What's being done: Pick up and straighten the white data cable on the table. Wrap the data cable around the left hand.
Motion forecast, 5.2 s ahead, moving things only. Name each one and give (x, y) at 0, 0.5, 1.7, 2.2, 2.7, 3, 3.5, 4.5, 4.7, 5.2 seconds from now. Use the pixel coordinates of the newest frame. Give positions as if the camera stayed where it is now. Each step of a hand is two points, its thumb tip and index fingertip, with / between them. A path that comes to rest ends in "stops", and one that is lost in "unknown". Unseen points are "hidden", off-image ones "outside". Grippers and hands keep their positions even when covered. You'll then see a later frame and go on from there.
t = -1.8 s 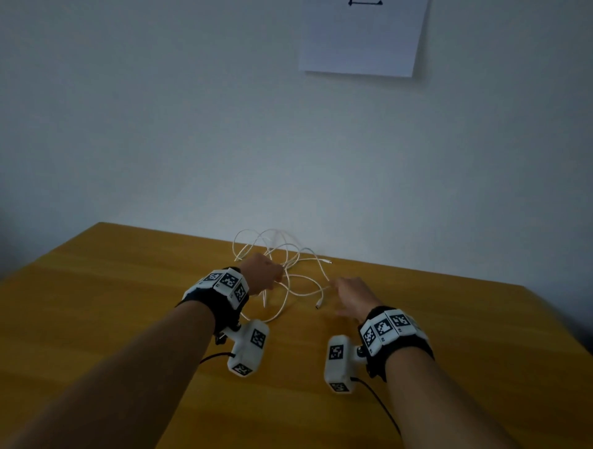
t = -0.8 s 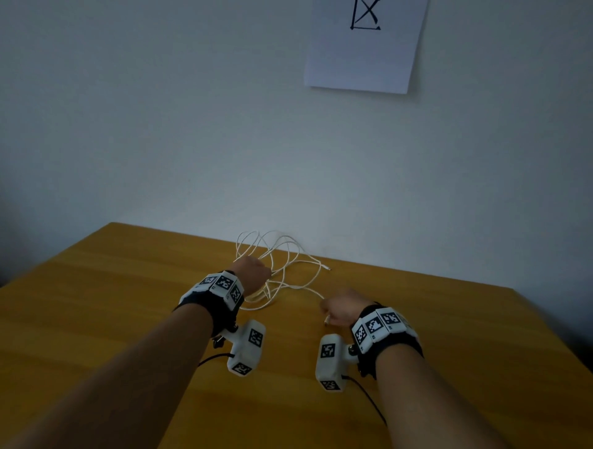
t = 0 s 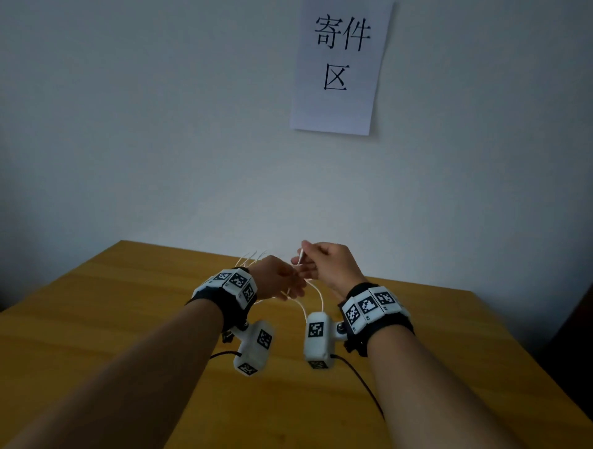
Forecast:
white data cable: (298, 276) (279, 281) (288, 272) (293, 270) (291, 271) (282, 280) (284, 286) (288, 290) (289, 307) (288, 299)
left hand: (297, 282)/(301, 290) (266, 240)/(280, 252) (229, 307)/(220, 294) (199, 274)/(201, 270) (239, 265)/(235, 274) (255, 262)/(260, 270) (252, 253)/(266, 262) (275, 221)/(294, 234) (288, 225)/(296, 218) (286, 233)/(283, 213)
right hand: (304, 244)/(299, 257) (277, 296)/(281, 295) (345, 264)/(326, 275) (370, 267)/(357, 269) (343, 253)/(346, 245) (284, 259)/(282, 244) (293, 273)/(294, 278) (289, 259)/(292, 264) (278, 274)/(274, 265) (280, 318)/(273, 296)

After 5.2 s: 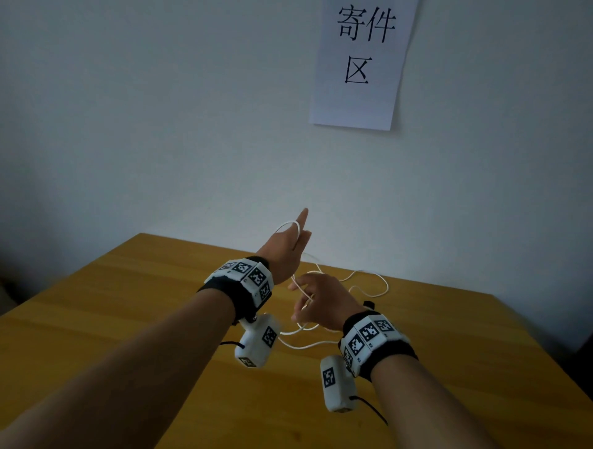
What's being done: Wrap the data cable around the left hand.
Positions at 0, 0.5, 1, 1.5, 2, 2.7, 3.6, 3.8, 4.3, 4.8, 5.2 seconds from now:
white data cable: (306, 296) (308, 294) (314, 301) (311, 278) (305, 295) (320, 290) (324, 288) (326, 289) (315, 293) (316, 316) (305, 277)
left hand: (305, 229)/(302, 209) (292, 266)/(276, 276) (309, 252)/(284, 262) (309, 217)/(318, 228) (305, 232)/(308, 218) (284, 267)/(253, 281) (244, 231)/(234, 259) (266, 234)/(256, 259) (295, 234)/(290, 253) (323, 233)/(323, 244) (306, 219)/(318, 218)
right hand: (297, 315)/(290, 292) (316, 288)/(306, 292) (324, 258)/(320, 280) (309, 302)/(303, 285) (303, 315)/(296, 291) (358, 300)/(361, 302) (384, 312)/(389, 324) (379, 291)/(380, 303) (312, 253)/(306, 262) (309, 280)/(307, 300) (293, 299)/(294, 288)

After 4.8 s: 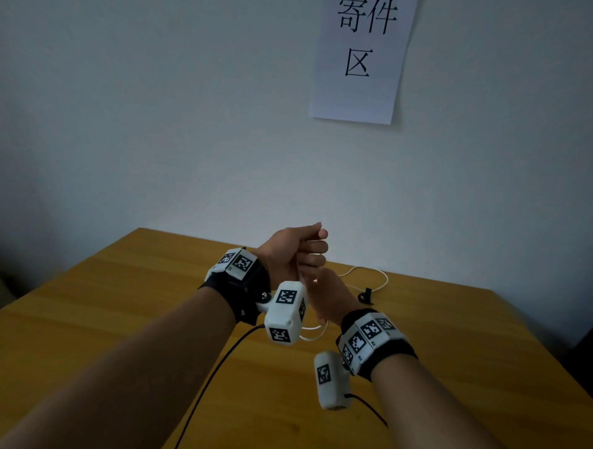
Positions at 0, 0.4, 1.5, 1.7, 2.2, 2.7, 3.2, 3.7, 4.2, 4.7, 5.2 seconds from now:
white data cable: (315, 310) (304, 271) (298, 289) (303, 291) (318, 295) (314, 273) (304, 266) (308, 276) (302, 282) (304, 281) (305, 278)
left hand: (322, 227)/(322, 238) (305, 213)/(317, 212) (305, 263)/(279, 284) (311, 265)/(282, 287) (322, 257)/(316, 283) (325, 242)/(339, 224) (309, 232)/(319, 211) (303, 270)/(290, 279) (281, 262)/(259, 283) (267, 243)/(257, 271) (234, 233)/(234, 253)
right hand: (307, 274)/(306, 294) (292, 293)/(293, 282) (311, 277)/(313, 268) (321, 273)/(315, 266) (322, 251)/(319, 264) (310, 281)/(302, 291) (301, 305)/(293, 301) (317, 281)/(311, 301) (351, 297)/(342, 308) (373, 317)/(373, 317) (387, 323)/(386, 332)

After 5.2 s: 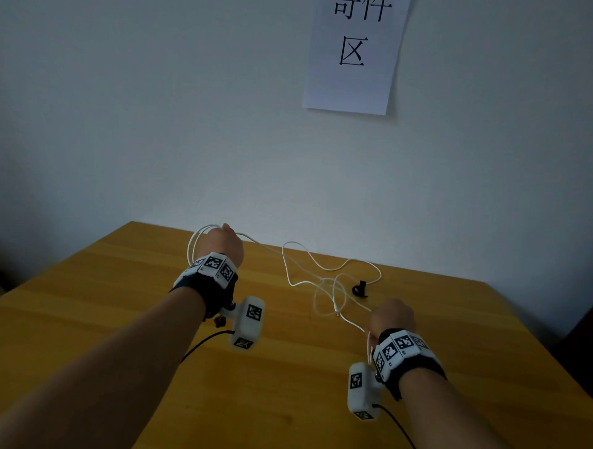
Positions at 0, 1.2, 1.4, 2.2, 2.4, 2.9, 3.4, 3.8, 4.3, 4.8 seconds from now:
white data cable: (298, 270) (319, 270) (322, 273) (303, 266) (301, 270) (288, 275) (285, 278) (296, 275) (305, 284) (297, 272)
left hand: (226, 225)/(227, 246) (308, 233)/(283, 251) (323, 240)/(338, 255) (317, 273)/(326, 255) (307, 278)/(295, 281) (287, 276)/(262, 293) (258, 266)/(254, 275) (296, 265)/(270, 294) (313, 266)/(294, 283) (297, 229)/(322, 235)
right hand: (381, 315)/(380, 324) (318, 275)/(308, 288) (307, 282)/(298, 294) (301, 322)/(298, 317) (304, 285)/(302, 306) (328, 289)/(328, 311) (367, 292)/(367, 317) (344, 270)/(344, 291) (300, 295)/(302, 267) (314, 275)/(295, 314)

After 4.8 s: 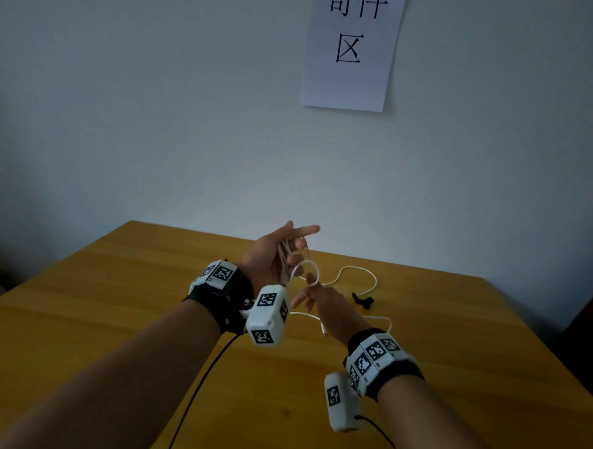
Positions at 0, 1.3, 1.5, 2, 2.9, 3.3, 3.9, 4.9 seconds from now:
white data cable: (295, 268) (279, 277) (284, 278) (303, 287) (292, 262) (286, 263) (281, 274) (279, 266)
left hand: (294, 225)/(319, 231) (273, 260)/(279, 277) (278, 264)/(280, 292) (310, 255)/(279, 270) (293, 224)/(317, 229) (303, 243)/(310, 255) (299, 272)/(270, 294) (285, 222)/(263, 257)
right hand: (312, 271)/(293, 309) (330, 264)/(347, 291) (344, 251)/(352, 279) (354, 248)/(348, 267) (293, 282)/(288, 292) (303, 319)/(295, 320) (312, 273)/(305, 304) (318, 279)/(316, 286)

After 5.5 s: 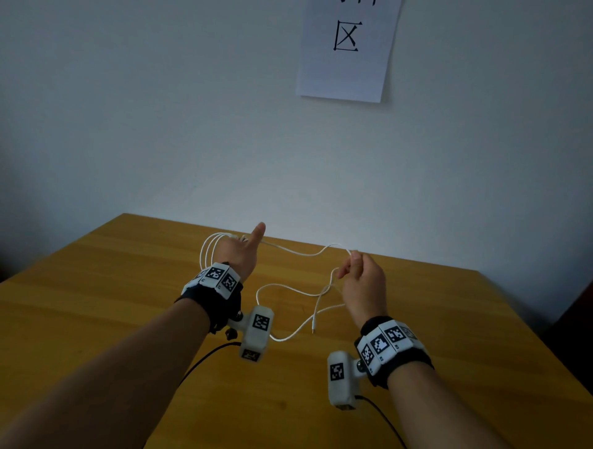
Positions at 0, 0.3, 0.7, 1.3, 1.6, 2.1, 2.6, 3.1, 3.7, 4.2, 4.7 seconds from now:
white data cable: (269, 259) (280, 264) (301, 269) (284, 252) (268, 246) (277, 261) (306, 285) (307, 262) (273, 248) (276, 261) (254, 245)
left hand: (265, 221)/(247, 256) (275, 222)/(253, 255) (279, 212)/(270, 249) (278, 214)/(297, 210) (261, 215)/(267, 211) (296, 258)/(296, 288) (314, 263)/(286, 268) (302, 214)/(295, 238) (296, 214)/(307, 240) (301, 264)/(276, 287) (266, 243)/(257, 269)
right hand: (360, 252)/(342, 272) (357, 258)/(343, 279) (336, 266)/(329, 279) (296, 280)/(296, 300) (291, 288)/(294, 311) (301, 271)/(296, 277) (312, 259)/(313, 267) (307, 265)/(307, 287) (303, 302)/(301, 315) (301, 281)/(298, 280) (323, 264)/(313, 293)

